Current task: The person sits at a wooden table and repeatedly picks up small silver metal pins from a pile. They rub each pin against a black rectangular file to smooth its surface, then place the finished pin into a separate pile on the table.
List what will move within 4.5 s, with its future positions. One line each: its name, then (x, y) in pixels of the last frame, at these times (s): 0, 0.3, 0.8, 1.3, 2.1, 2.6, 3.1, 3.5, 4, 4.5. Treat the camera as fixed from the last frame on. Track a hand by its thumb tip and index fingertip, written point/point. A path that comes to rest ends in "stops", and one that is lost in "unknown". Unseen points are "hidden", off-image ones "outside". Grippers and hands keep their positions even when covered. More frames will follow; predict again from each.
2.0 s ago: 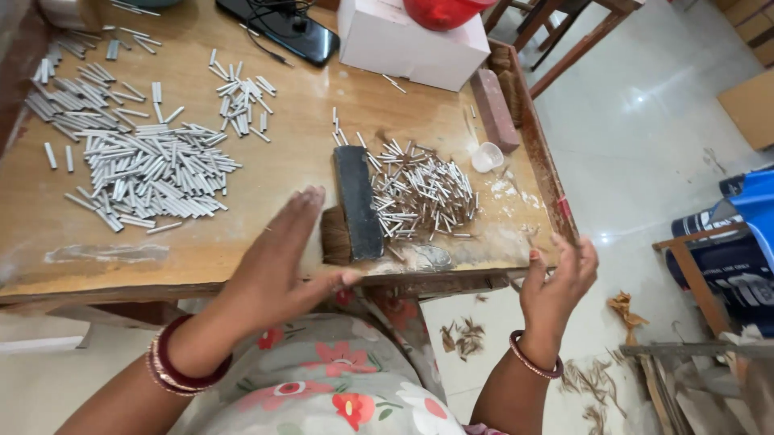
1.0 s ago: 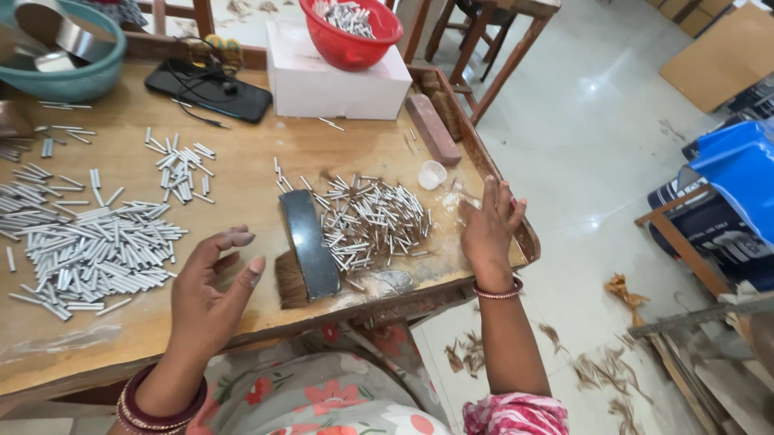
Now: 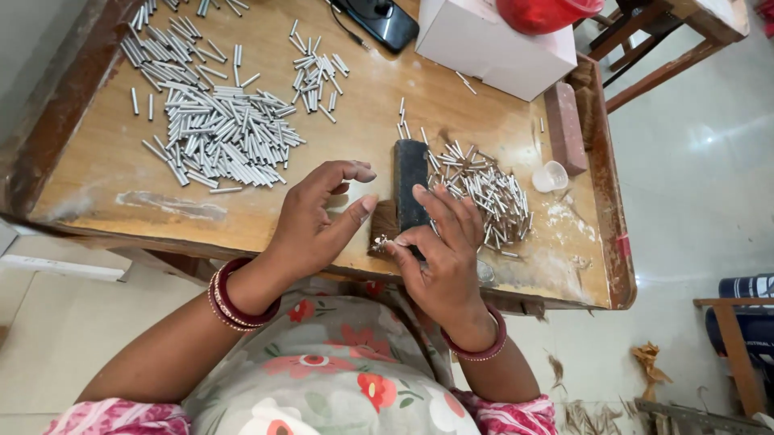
small tuft of brown bristles: hidden hidden hidden hidden (403, 261) (418, 267) (466, 261) (470, 261) (471, 263) (461, 278)
left hand: (370, 199)/(366, 175) (362, 206)/(369, 166) (359, 218)/(377, 171) (351, 224)/(333, 174) (384, 259)/(373, 237) (408, 266)/(395, 272) (296, 103)/(297, 96) (289, 97)/(298, 85) (431, 243)/(435, 244) (423, 248)/(426, 250)
right hand: (393, 243)/(400, 240) (384, 255)/(382, 226) (409, 258)/(419, 230) (385, 250)/(386, 242) (423, 258)/(427, 250) (412, 275)/(418, 261) (457, 259)/(457, 252) (456, 257)/(458, 250) (469, 267)/(461, 263) (457, 269)/(466, 267)

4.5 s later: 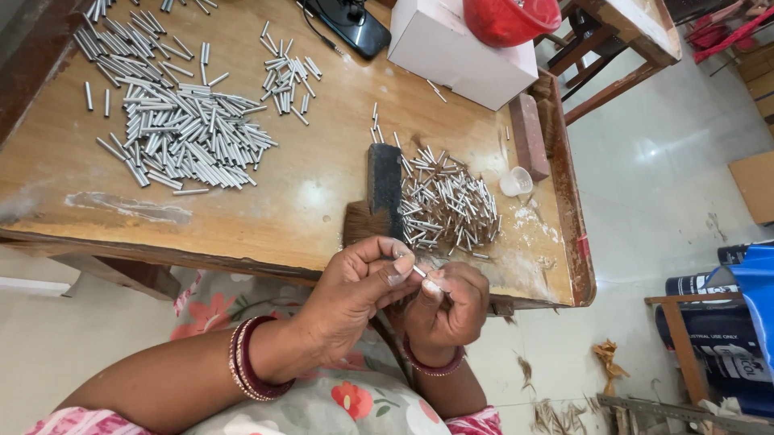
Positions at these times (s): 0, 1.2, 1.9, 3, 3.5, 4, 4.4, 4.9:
left hand: (402, 259)/(405, 261) (406, 273)/(413, 271) (404, 266)/(409, 265) (352, 296)/(342, 212) (354, 242)/(358, 232) (367, 269)/(364, 210) (339, 233)/(334, 178) (344, 261)/(343, 230)
right hand: (436, 279)/(445, 276) (417, 278)/(427, 275) (420, 272)/(430, 272) (361, 248)/(366, 229) (375, 235)/(376, 231) (452, 310)/(453, 283) (386, 270)/(397, 258) (359, 252)/(363, 249)

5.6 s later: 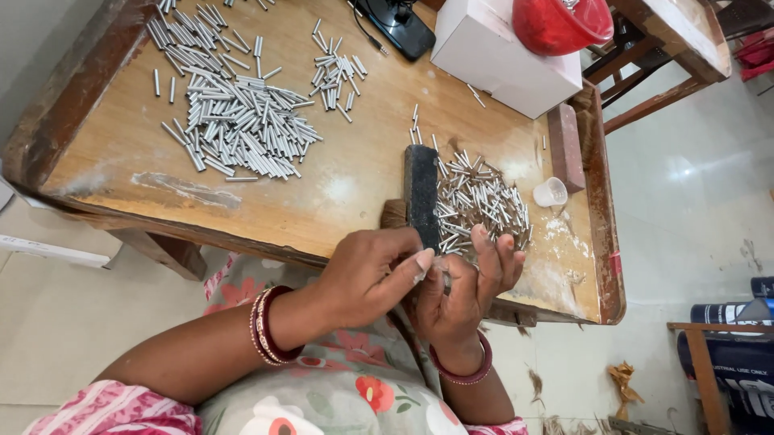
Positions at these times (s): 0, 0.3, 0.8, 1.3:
small tuft of brown bristles: (435, 262) (440, 271) (478, 273) (482, 271)
left hand: (422, 260)/(409, 259) (431, 268)/(421, 268) (383, 172)/(374, 166) (362, 126)/(367, 121)
right hand: (437, 266)/(442, 258) (429, 275)/(438, 257) (464, 266)/(462, 263) (470, 266)/(470, 259)

